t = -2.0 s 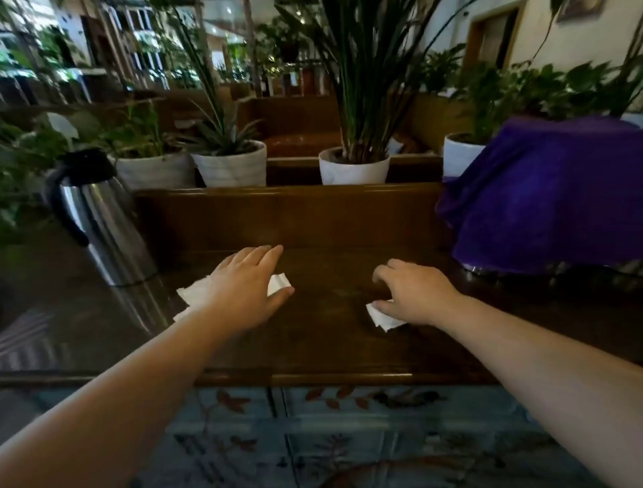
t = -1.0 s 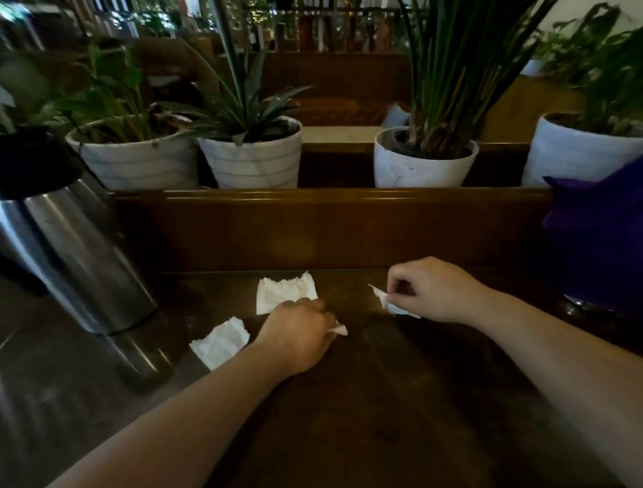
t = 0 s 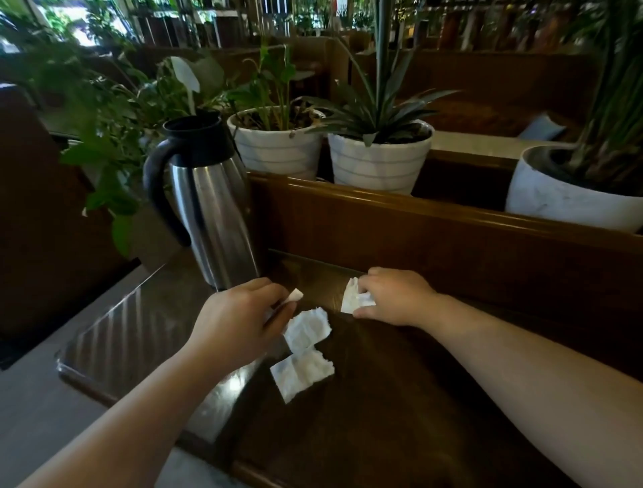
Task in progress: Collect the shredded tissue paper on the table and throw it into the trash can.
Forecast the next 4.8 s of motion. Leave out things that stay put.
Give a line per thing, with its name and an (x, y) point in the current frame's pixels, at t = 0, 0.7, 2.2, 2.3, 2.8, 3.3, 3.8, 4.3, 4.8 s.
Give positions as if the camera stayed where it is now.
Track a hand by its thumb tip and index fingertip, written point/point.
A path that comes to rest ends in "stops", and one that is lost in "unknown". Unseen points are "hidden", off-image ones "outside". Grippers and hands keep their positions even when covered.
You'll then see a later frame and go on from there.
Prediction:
white tissue piece: (367, 300) (378, 297) (411, 376) (473, 410) outside hidden outside outside hidden
white tissue piece: (353, 297) (365, 291) (396, 364) (458, 395) outside hidden outside outside outside
white tissue piece: (301, 373) (301, 373) (374, 348) (418, 370) outside outside outside outside outside
left hand: (297, 303)/(292, 301) (317, 335)/(315, 304) (372, 357)/(381, 341) (413, 381)/(422, 366) outside unknown
right hand: (351, 310)/(355, 287) (361, 293)/(360, 289) (393, 370)/(400, 360) (454, 399)/(461, 394) outside unknown

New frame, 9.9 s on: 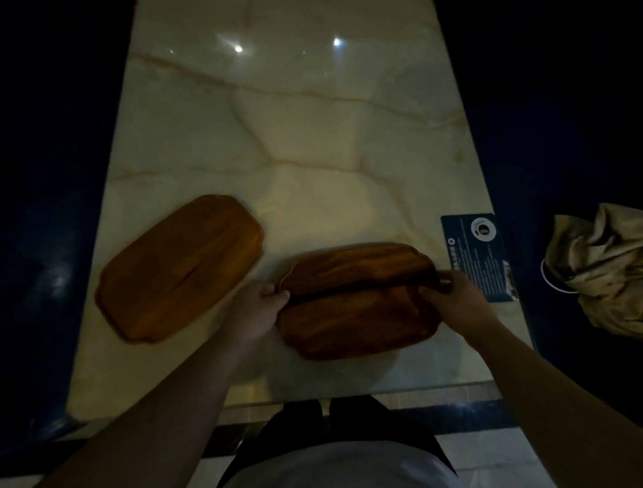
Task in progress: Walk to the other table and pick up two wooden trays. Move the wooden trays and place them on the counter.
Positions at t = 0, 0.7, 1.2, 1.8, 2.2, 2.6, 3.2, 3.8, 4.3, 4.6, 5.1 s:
wooden tray with dark stripe: (359, 301) (297, 285) (194, 272) (185, 265) (186, 266) (183, 270) (125, 295) hidden hidden hidden hidden
plain wooden tray: (180, 269) (180, 269) (180, 269) (180, 269) (184, 271) (180, 275) (127, 302) hidden hidden hidden hidden
left hand: (292, 293)/(280, 311) (203, 299)/(188, 283) (109, 305)/(101, 295) (114, 310)/(96, 310) (117, 311)/(89, 301) (99, 320)/(102, 290) outside unknown
right hand: (421, 287)/(432, 274) (376, 255)/(369, 244) (259, 232)/(262, 220) (243, 213)/(242, 203) (233, 221)/(244, 205) (243, 217)/(252, 209) (194, 193)/(190, 199) unknown

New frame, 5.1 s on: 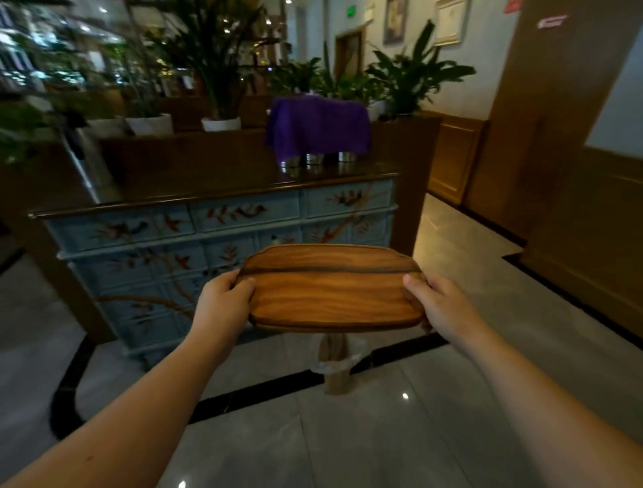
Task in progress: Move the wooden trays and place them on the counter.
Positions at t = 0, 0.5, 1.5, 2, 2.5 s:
wooden tray with dark stripe: (332, 286) (223, 210) (212, 168) stops
plain wooden tray: (332, 294) (223, 215) (213, 171) stops
left hand: (252, 279)/(266, 281) (166, 207)/(174, 208) (173, 169)/(180, 167) (176, 169)/(180, 168) (182, 168)/(183, 170)
right hand: (403, 273)/(399, 288) (282, 188)/(280, 213) (243, 160)/(243, 166) (232, 162)/(238, 168) (231, 166)/(243, 169)

